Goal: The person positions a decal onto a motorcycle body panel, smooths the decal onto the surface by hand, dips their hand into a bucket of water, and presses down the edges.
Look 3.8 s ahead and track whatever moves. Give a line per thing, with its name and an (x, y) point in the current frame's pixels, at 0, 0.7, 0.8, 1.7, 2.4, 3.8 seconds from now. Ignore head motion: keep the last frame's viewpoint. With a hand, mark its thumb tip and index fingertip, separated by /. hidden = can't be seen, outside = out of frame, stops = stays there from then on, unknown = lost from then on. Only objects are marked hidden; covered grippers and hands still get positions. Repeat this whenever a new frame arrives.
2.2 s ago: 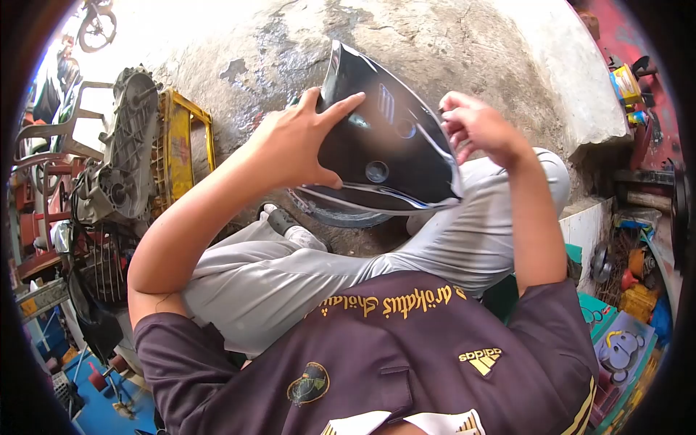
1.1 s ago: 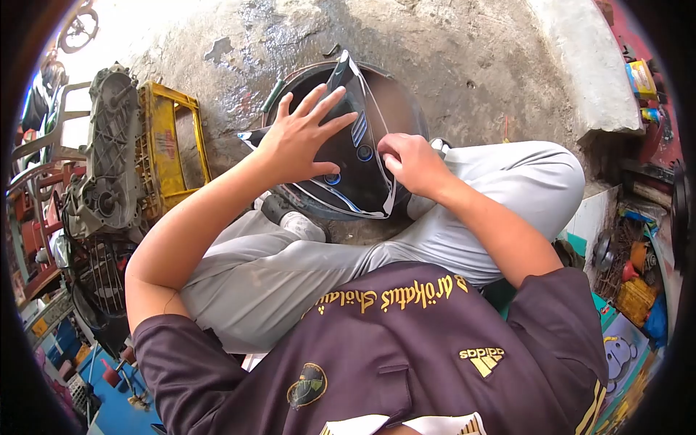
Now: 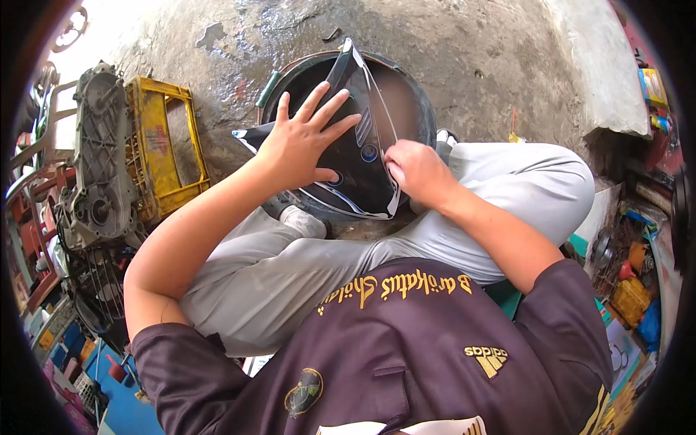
right hand: (389, 165)/(389, 162) (392, 174)/(392, 171) (393, 164)/(393, 161) (394, 177)/(393, 175) (397, 175)/(392, 174) (400, 175)/(396, 174)

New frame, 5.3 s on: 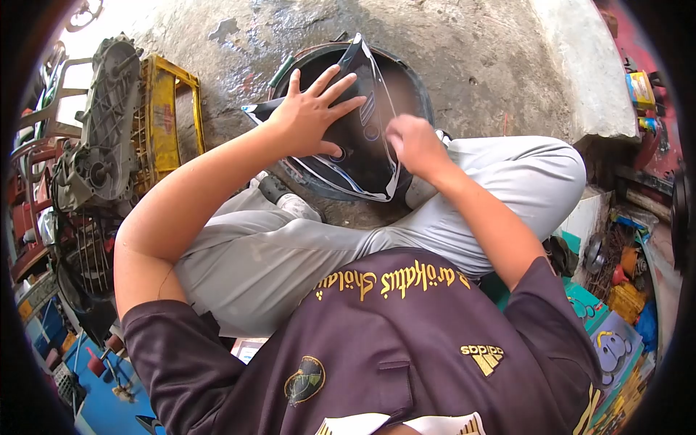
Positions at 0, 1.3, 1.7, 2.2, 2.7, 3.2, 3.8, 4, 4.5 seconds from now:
right hand: (391, 134)/(391, 133) (387, 191)/(392, 157) (380, 193)/(393, 156) (366, 126)/(388, 96) (373, 85)/(376, 62) (378, 103)/(377, 78) (374, 98)/(377, 74) (372, 83)/(375, 61) (371, 171)/(386, 130)

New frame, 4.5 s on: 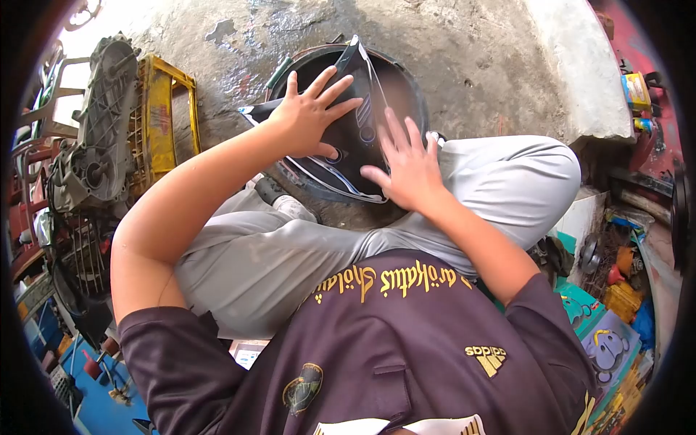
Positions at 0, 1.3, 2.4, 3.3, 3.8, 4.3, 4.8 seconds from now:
right hand: (367, 172)/(382, 131) (369, 173)/(386, 129) (358, 114)/(373, 76) (359, 107)/(369, 71) (354, 106)/(367, 68) (357, 115)/(372, 77) (360, 116)/(371, 82)

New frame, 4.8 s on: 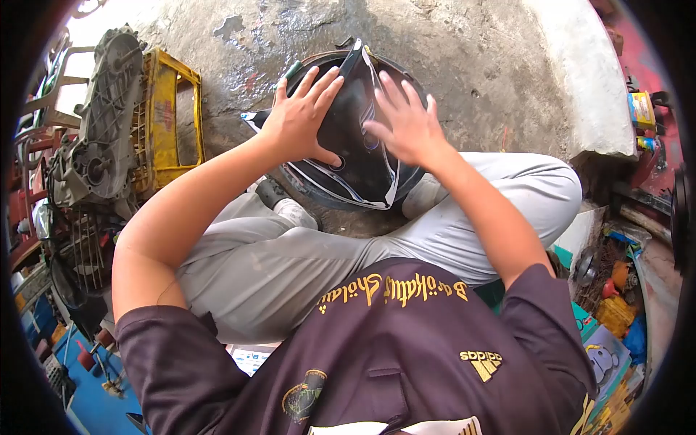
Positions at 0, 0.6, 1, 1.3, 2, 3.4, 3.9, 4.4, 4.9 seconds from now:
right hand: (368, 126)/(380, 91) (369, 127)/(380, 90) (369, 124)/(382, 87) (357, 88)/(376, 59) (364, 119)/(379, 80) (360, 145)/(384, 103) (373, 140)/(384, 100) unknown

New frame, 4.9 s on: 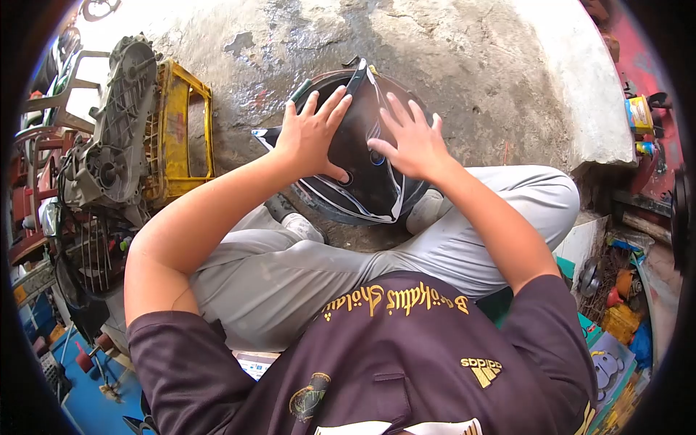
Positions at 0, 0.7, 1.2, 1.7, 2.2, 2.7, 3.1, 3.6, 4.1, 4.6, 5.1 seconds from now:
right hand: (369, 143)/(385, 108) (371, 133)/(383, 103) (369, 135)/(380, 102) (370, 134)/(384, 102) (372, 138)/(386, 111) (374, 140)/(384, 111) (367, 118)/(381, 92) (367, 111)/(381, 85) (370, 124)/(383, 98) (374, 141)/(385, 112) (371, 139)/(386, 107)

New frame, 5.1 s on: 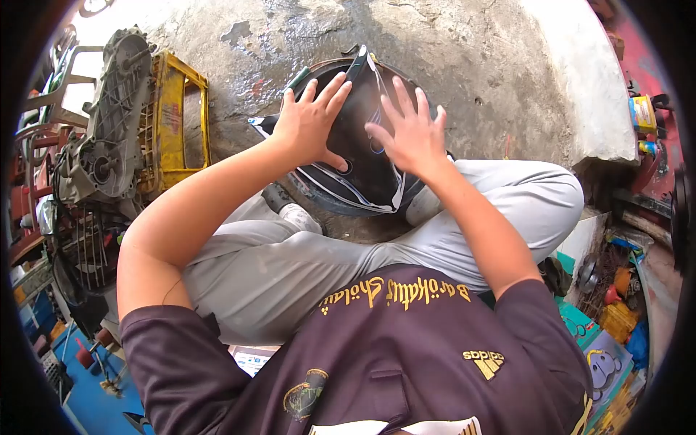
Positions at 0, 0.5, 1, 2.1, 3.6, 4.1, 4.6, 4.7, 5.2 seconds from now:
white-edged decal strip: (388, 127) (389, 127) (388, 126) (389, 127) (391, 135) (395, 132) (395, 137) (395, 135) (400, 142)
right hand: (370, 128)/(387, 96) (367, 117)/(384, 83) (365, 114)/(381, 82) (360, 98)/(381, 69) (359, 101)/(380, 69) (393, 210)/(400, 170) (401, 177)/(397, 174) stops

